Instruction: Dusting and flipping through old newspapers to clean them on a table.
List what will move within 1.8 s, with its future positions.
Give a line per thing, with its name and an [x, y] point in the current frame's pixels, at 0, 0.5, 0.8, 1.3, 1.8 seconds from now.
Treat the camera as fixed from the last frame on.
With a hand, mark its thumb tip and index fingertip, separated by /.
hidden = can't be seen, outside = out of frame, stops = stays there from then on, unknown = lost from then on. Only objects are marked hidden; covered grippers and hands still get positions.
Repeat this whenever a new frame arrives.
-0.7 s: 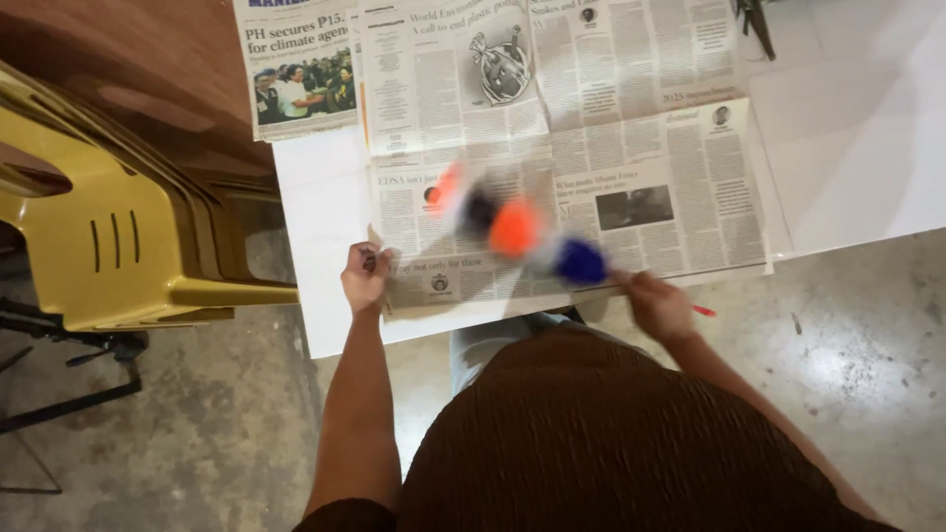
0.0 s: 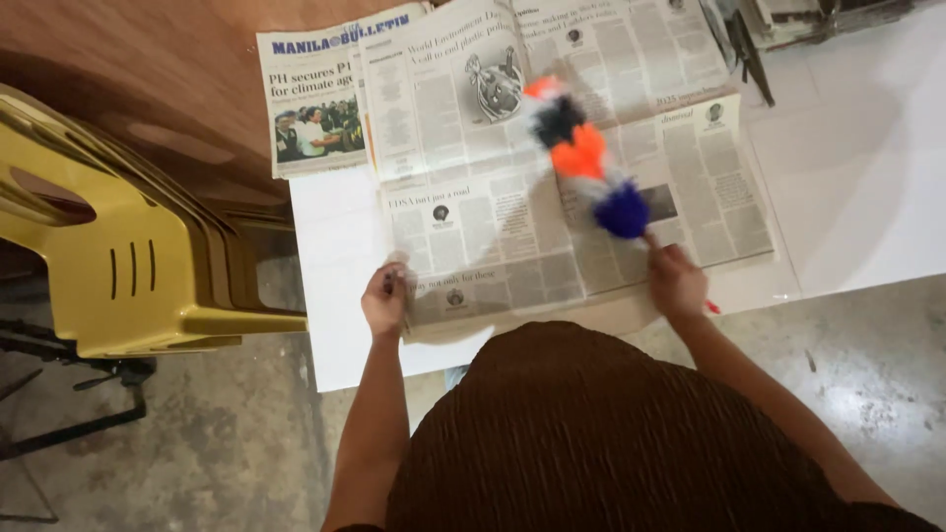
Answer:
multicolored feather duster: [594, 171] [659, 156] [812, 148] [794, 138] [808, 115]
open newspaper spread: [553, 151] [549, 142] [547, 137] stops
left hand: [402, 273]/[401, 266] [399, 278]/[398, 267] [398, 275]/[398, 266] [402, 275]/[399, 265] [426, 267]/[405, 237]
right hand: [650, 260]/[641, 243] [718, 253]/[717, 241] [756, 246]/[782, 238] [758, 242]/[771, 242] [752, 211]/[760, 217]

